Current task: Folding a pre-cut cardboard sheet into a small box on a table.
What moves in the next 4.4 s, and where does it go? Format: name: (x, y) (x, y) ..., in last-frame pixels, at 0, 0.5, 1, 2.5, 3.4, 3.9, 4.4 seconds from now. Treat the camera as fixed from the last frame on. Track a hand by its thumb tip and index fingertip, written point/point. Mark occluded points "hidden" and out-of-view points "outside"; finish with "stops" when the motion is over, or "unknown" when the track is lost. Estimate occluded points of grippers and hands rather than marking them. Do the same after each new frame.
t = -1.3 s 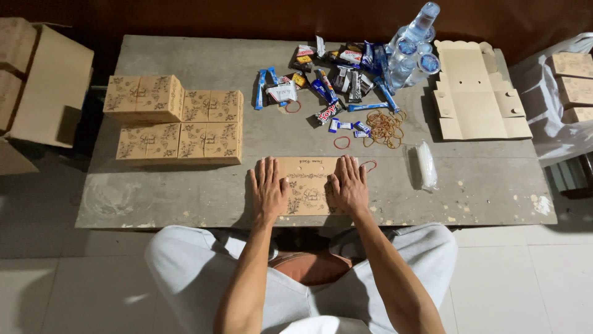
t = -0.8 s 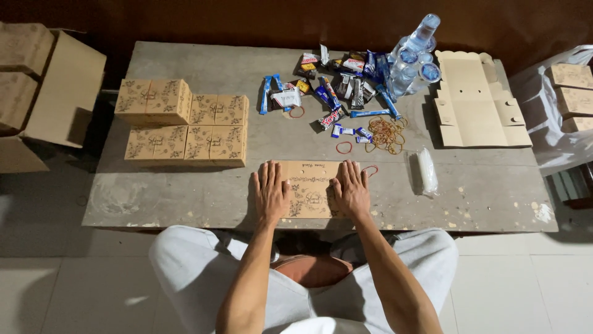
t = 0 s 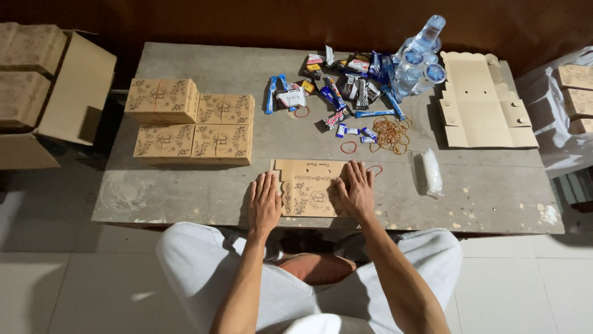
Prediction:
pre-cut printed cardboard box sheet: (313, 188) (317, 187) (317, 184) (317, 174) (318, 166) stops
left hand: (278, 194)/(275, 176) (278, 193)/(275, 177) (277, 194)/(274, 184) (278, 193)/(275, 176) (278, 193)/(275, 177) (299, 202)/(293, 195) (340, 208)/(322, 190)
right hand: (336, 180)/(347, 163) (323, 216)/(326, 194) (325, 192)/(323, 167) (335, 152)/(339, 131) (365, 199)/(369, 193) (356, 208)/(360, 199) (354, 206)/(362, 198)

